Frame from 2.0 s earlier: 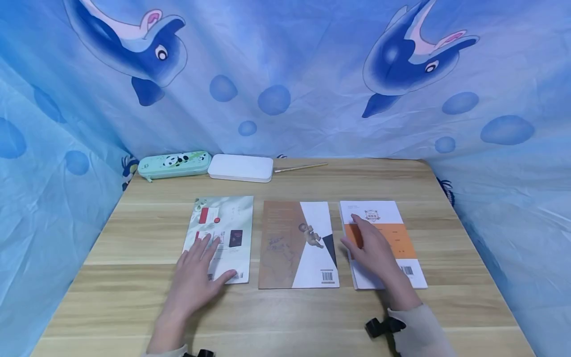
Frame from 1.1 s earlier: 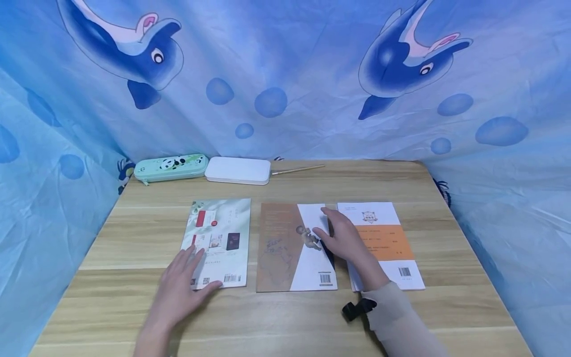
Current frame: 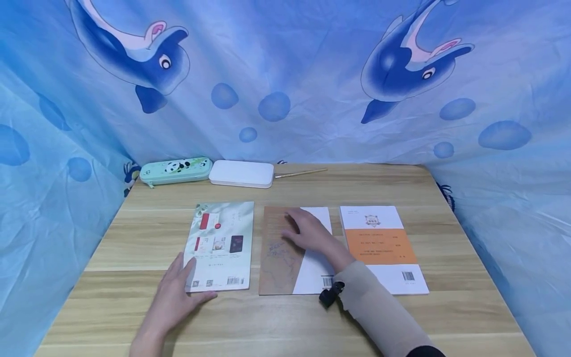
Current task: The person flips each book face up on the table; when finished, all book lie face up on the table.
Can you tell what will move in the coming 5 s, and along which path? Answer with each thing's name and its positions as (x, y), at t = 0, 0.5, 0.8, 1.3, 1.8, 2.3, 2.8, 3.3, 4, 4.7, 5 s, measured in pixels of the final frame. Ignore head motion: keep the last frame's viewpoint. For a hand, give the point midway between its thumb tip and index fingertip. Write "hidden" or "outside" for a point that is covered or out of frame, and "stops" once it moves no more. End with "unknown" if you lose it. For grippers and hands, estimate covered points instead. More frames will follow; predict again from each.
white magazine with dark cover picture: (220, 244) (220, 244) (220, 244) (220, 244) (220, 244) (220, 244) (221, 247) (219, 243) (221, 233) (215, 224) (210, 224)
left hand: (198, 278) (197, 278) (197, 277) (194, 279) (194, 279) (197, 276) (195, 278) (190, 282) (173, 269) stops
right hand: (277, 222) (265, 221) (259, 217) (254, 215) (248, 218) (245, 212) (246, 208) (248, 207) (253, 197) (252, 179) (248, 175)

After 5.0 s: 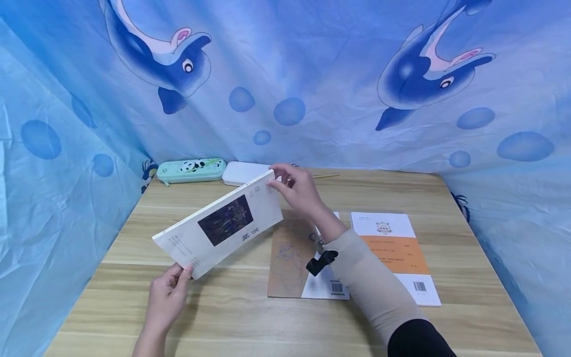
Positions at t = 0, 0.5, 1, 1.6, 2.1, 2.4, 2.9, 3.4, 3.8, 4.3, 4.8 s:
white magazine with dark cover picture: (224, 223) (234, 230) (235, 241) (239, 250) (239, 249) (239, 249) (235, 249) (231, 249) stops
left hand: (186, 269) (189, 265) (181, 259) (191, 255) (193, 244) (198, 245) (192, 262) (193, 284) (194, 285) (195, 277) (217, 267)
right hand: (263, 177) (266, 183) (261, 201) (266, 220) (277, 239) (278, 250) (273, 231) (262, 229) (255, 225) (259, 224) (278, 218)

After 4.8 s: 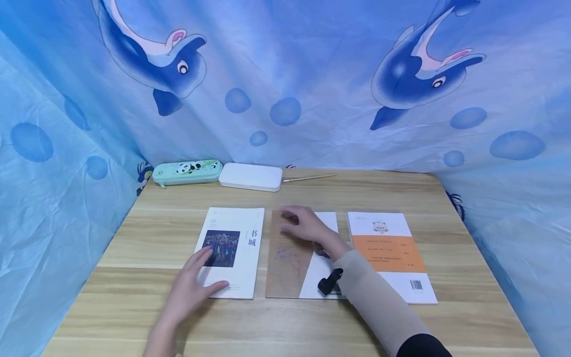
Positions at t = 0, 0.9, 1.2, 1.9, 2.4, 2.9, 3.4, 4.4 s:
brown and white Da Vinci book: (304, 253) (304, 253) (304, 253) (304, 253) (304, 253) (310, 256) (312, 252) (313, 223)
left hand: (213, 268) (253, 263) (259, 264) (270, 272) (273, 282) (273, 280) (276, 280) (262, 259)
right hand: (274, 218) (305, 217) (316, 215) (325, 220) (328, 214) (336, 218) (343, 217) (353, 197)

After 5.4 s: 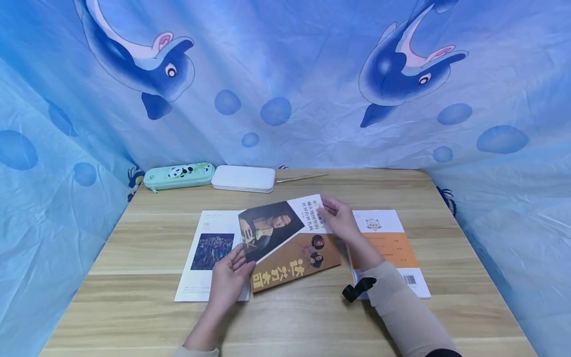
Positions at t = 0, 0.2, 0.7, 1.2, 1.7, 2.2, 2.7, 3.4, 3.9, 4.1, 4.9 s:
brown and white Da Vinci book: (289, 241) (288, 252) (288, 253) (288, 253) (283, 247) (288, 247) (297, 247) stops
left hand: (243, 254) (239, 248) (244, 241) (247, 235) (239, 243) (249, 262) (259, 275) (264, 283) (281, 264) (291, 266) (333, 279)
right hand: (315, 203) (310, 209) (314, 234) (319, 254) (321, 249) (314, 229) (311, 221) (309, 219) (334, 211) (342, 212) (373, 212)

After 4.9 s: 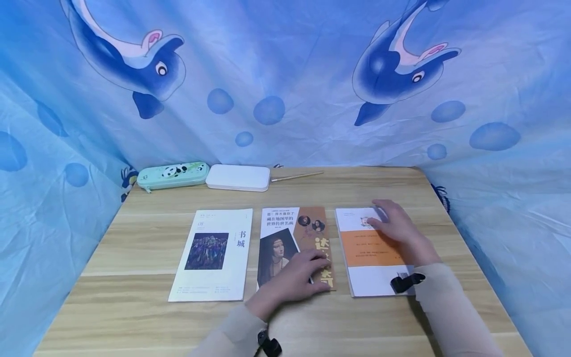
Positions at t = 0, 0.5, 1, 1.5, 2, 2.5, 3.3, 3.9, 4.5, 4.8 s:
white and orange illustrated book: (378, 250) (378, 250) (378, 250) (376, 249) (376, 250) (378, 247) (375, 227) (368, 220) (362, 240) (356, 243)
left hand: (328, 278) (343, 281) (352, 285) (348, 282) (346, 279) (347, 275) (336, 254) (329, 245) (323, 254) (314, 246)
right hand: (367, 211) (380, 213) (384, 216) (389, 219) (394, 221) (401, 217) (408, 201) (407, 191) (385, 196) (372, 203)

